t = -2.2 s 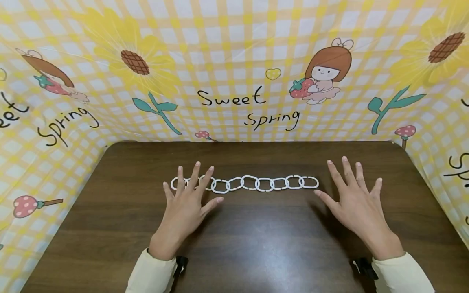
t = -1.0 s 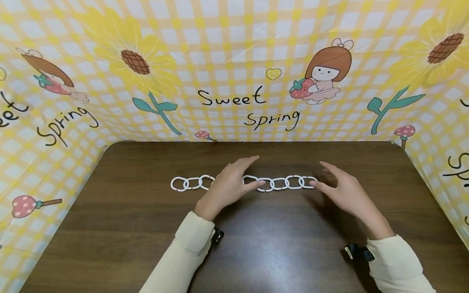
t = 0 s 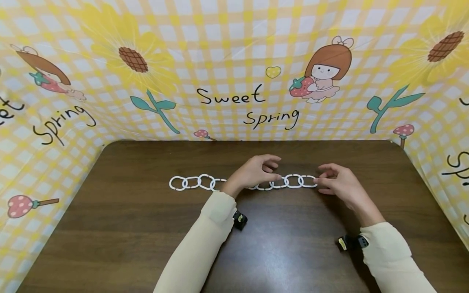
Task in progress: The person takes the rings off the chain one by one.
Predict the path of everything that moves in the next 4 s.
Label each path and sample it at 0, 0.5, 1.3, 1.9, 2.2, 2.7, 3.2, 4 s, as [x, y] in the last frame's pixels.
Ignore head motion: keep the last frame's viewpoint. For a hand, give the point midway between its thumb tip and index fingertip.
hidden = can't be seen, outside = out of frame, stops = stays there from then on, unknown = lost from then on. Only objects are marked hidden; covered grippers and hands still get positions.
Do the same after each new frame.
chain of white rings: [221, 184] [221, 184] [235, 181] stops
left hand: [272, 168] [278, 170] [280, 174] [279, 175] [280, 176] [281, 174] [283, 172] [284, 172]

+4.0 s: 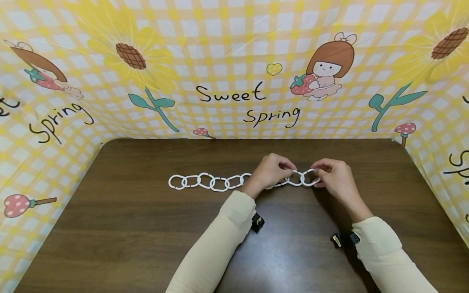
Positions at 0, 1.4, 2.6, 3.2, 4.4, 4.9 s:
white plastic ring: [311, 177] [310, 177] [307, 179] [308, 179] [330, 174] [339, 166]
right hand: [304, 169] [304, 168] [299, 168] [300, 168] [325, 165] [335, 160]

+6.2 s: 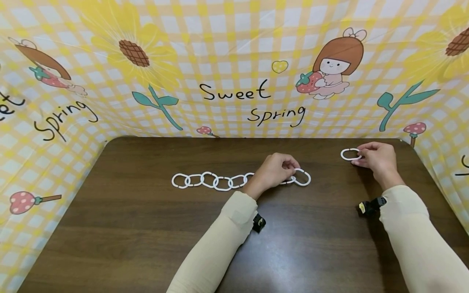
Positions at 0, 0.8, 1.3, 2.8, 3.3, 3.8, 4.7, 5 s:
right hand: [346, 150] [348, 151] [348, 151] [324, 156] [309, 163] [301, 165] [296, 167] [296, 167]

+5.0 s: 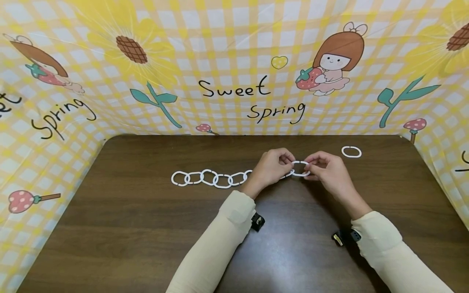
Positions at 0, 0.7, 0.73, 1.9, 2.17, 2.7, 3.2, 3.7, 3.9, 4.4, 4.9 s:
left hand: [284, 163] [281, 167] [281, 168] [272, 175] [272, 175] [272, 172] [273, 170] stops

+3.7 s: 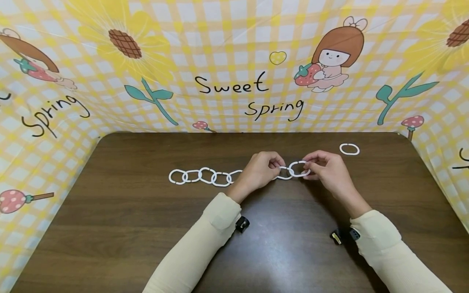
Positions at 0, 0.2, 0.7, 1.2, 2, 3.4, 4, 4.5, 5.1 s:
white plastic ring: [299, 168] [299, 169] [299, 171] [298, 171] [298, 172] [296, 176] [299, 174] [313, 167] [335, 160]
right hand: [295, 162] [295, 162] [294, 162] [292, 162] [291, 163] [287, 166] [290, 164] [307, 158] [329, 153]

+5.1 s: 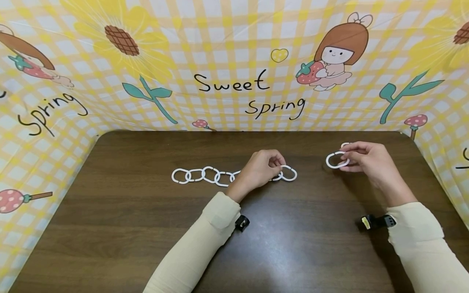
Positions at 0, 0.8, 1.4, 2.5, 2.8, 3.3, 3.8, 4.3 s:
white plastic ring: [337, 160] [362, 157] [368, 159] stops
right hand: [331, 152] [358, 151] [363, 153] [362, 153] [363, 153] [360, 149] [330, 150] [308, 158]

